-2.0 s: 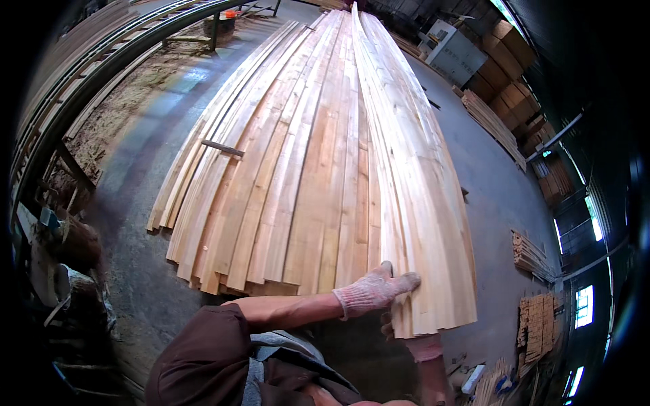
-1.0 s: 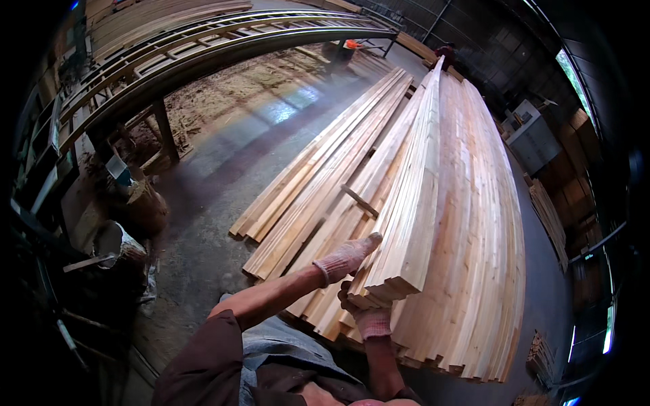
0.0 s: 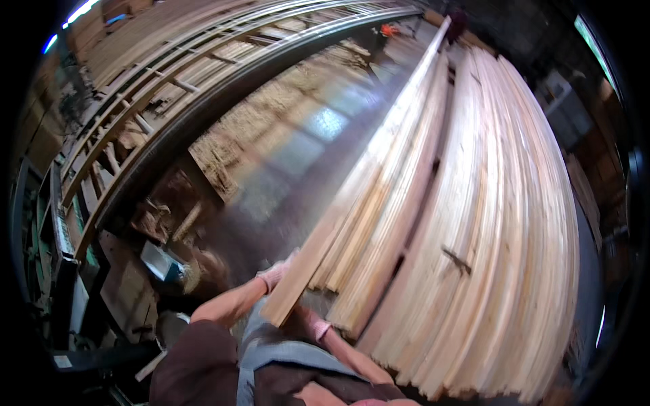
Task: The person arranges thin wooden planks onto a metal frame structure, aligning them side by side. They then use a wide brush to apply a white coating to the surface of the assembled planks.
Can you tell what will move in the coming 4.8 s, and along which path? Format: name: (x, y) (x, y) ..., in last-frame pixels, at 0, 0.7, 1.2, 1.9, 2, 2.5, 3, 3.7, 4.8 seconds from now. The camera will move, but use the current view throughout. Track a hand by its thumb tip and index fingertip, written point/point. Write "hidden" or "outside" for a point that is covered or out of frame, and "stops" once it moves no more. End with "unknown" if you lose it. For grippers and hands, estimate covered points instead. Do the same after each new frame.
thick bundle of long wooden planks: (350, 193) (307, 104) (288, 68) (223, 51) (219, 53) (214, 55) (180, 97) (156, 135) (166, 127)
left hand: (298, 258)/(303, 265) (187, 258)/(196, 276) (215, 133)/(212, 149) (134, 129)/(131, 140) (134, 131)/(133, 142) (145, 136)/(146, 145) (137, 108)/(134, 113) (172, 127)/(160, 128) (166, 121)/(151, 121)
right hand: (291, 309)/(285, 306) (312, 128)/(294, 130) (250, 128)/(242, 133) (169, 113)/(165, 121) (169, 115)/(166, 119) (177, 107)/(177, 115) (172, 77)/(169, 70) (170, 93)/(176, 93) (176, 95)/(177, 93)

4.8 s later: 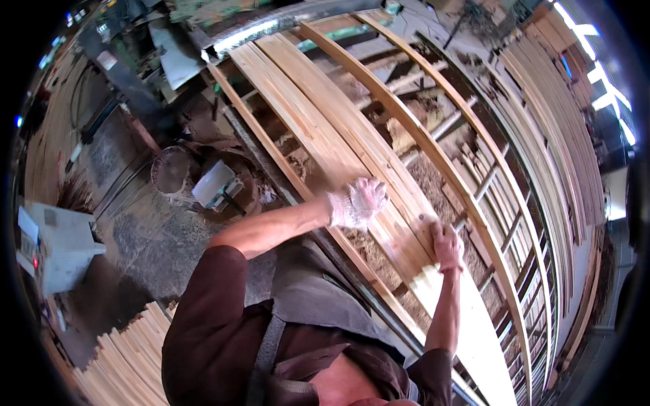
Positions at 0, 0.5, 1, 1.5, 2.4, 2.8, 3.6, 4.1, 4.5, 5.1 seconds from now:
thick bundle of long wooden planks: (391, 208) (361, 217) (369, 227) (423, 285) (456, 339) outside stops
left hand: (367, 236)/(383, 200) (396, 239)/(400, 194) (343, 267)/(373, 228) (348, 261)/(373, 224) (344, 250)/(365, 221) (307, 337)/(327, 334) (255, 366)/(247, 357) (175, 323)/(174, 314) (173, 325)/(176, 317) (157, 339)/(159, 327)
right hand: (432, 233)/(439, 230) (419, 241)/(424, 240) (414, 245)/(423, 235) (417, 232)/(418, 234) (391, 347)/(390, 342) (250, 342)/(256, 337) (109, 327)/(111, 323) (109, 355)/(105, 347) (111, 356)/(109, 348) (118, 370)/(120, 367)

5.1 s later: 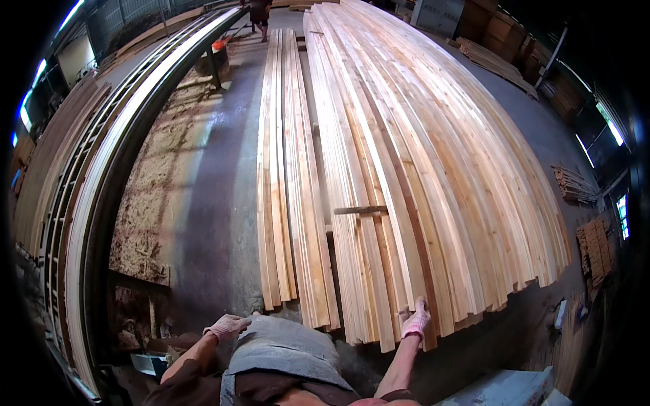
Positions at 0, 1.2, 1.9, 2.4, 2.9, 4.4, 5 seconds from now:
thick bundle of long wooden planks: (96, 183) (96, 183) (96, 183) (96, 183) (96, 183) (90, 215) (75, 271)
thin bundle of long wooden planks: (386, 178) (225, 136) (180, 167) (132, 231) (83, 233) (94, 295) (94, 295)
left hand: (252, 318)/(248, 327) (209, 231)/(220, 224) (137, 264)/(148, 262) (101, 331)/(106, 330) (70, 269)/(66, 268) (80, 328)/(75, 322) (73, 320)/(73, 320)
right hand: (423, 296)/(420, 299) (205, 241)/(212, 241) (184, 161)/(190, 173) (139, 178)/(145, 180) (82, 196)/(83, 199) (71, 246)/(75, 238) (71, 247)/(72, 241)

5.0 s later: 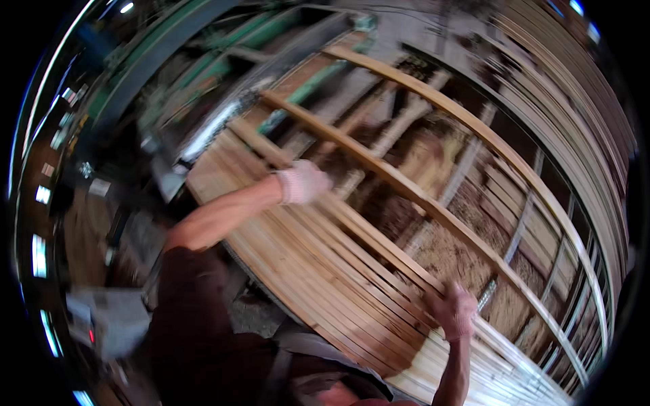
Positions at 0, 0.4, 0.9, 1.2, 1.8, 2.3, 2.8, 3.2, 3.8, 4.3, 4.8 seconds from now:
thick bundle of long wooden planks: (381, 279) (383, 288) (337, 225) stops
single long wooden plank: (447, 218) (447, 218) (508, 285) (490, 301) (450, 275) (445, 261) (388, 237) stops
teal box-shaped coating brush: (242, 283) (242, 283) (242, 283) (242, 283) (242, 283) (242, 283) (242, 283) (243, 283) (225, 284) (404, 281) (291, 143)
left hand: (311, 194)/(314, 188) (360, 244)/(368, 219) (356, 175)/(373, 155) (339, 192)/(348, 183) (353, 201)/(351, 197) (376, 220)/(372, 197) (277, 328)/(274, 319) (259, 378)/(264, 382) (259, 377)/(262, 382) (279, 357)/(284, 361) (267, 339)/(275, 341)
right hand: (426, 296)/(444, 291) (424, 304)/(438, 298) (480, 270)/(490, 282) (465, 290)/(477, 297) (471, 297)/(480, 299) (479, 297)/(493, 296) (356, 331)/(357, 314) (259, 291)/(265, 278) (233, 300)/(241, 291) (414, 301)/(421, 295) (303, 161)/(316, 158)

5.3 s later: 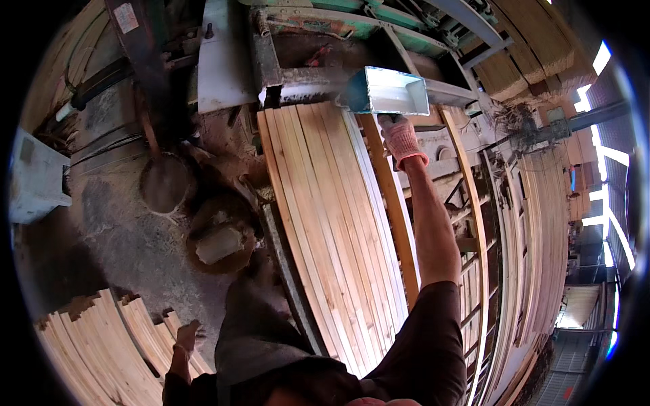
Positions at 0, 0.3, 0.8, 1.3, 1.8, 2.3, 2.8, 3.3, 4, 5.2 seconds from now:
teal box-shaped coating brush: (386, 92) (408, 234) (412, 331) (340, 87) (381, 209) (356, 103) (362, 196) (350, 174) (333, 205) (314, 116)
left hand: (196, 323)/(201, 328) (205, 321)/(210, 324) (217, 321)/(220, 325) (227, 209)/(239, 216) (294, 155)/(315, 159) (299, 153)/(320, 157) (285, 147)/(309, 151) (270, 148)/(296, 149) (253, 147)/(291, 153) (248, 144)/(283, 151)
right hand: (379, 118)/(383, 129) (398, 250)/(402, 247) (410, 338)/(410, 331) (338, 116)/(343, 127) (391, 250)/(387, 239) (360, 144)/(360, 137) (372, 236)/(369, 212) (359, 221)/(357, 207) (352, 245)/(348, 223) (316, 162)/(318, 160)

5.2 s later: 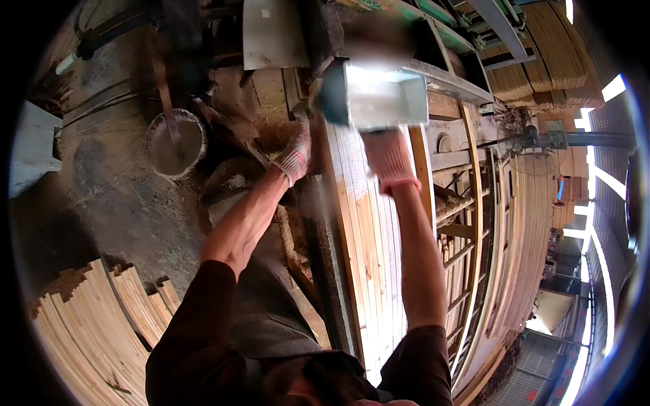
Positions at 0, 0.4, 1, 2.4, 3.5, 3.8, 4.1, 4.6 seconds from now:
teal box-shaped coating brush: (376, 96) (409, 218) (371, 146) (393, 383) (406, 396) (407, 405) (439, 325) (443, 306)
left hand: (290, 112)/(321, 122) (299, 115)/(334, 125) (298, 124)/(321, 136) (207, 277)/(202, 278) (332, 344)/(324, 331) (351, 350)/(339, 342) (347, 346)/(332, 342) (336, 340)/(327, 326)
right hand: (362, 138)/(362, 137) (402, 250)/(399, 237) (372, 165)/(365, 154) (384, 397)/(384, 394) (399, 402)/(401, 397) outside (432, 340)/(432, 333) (427, 323)/(425, 319)

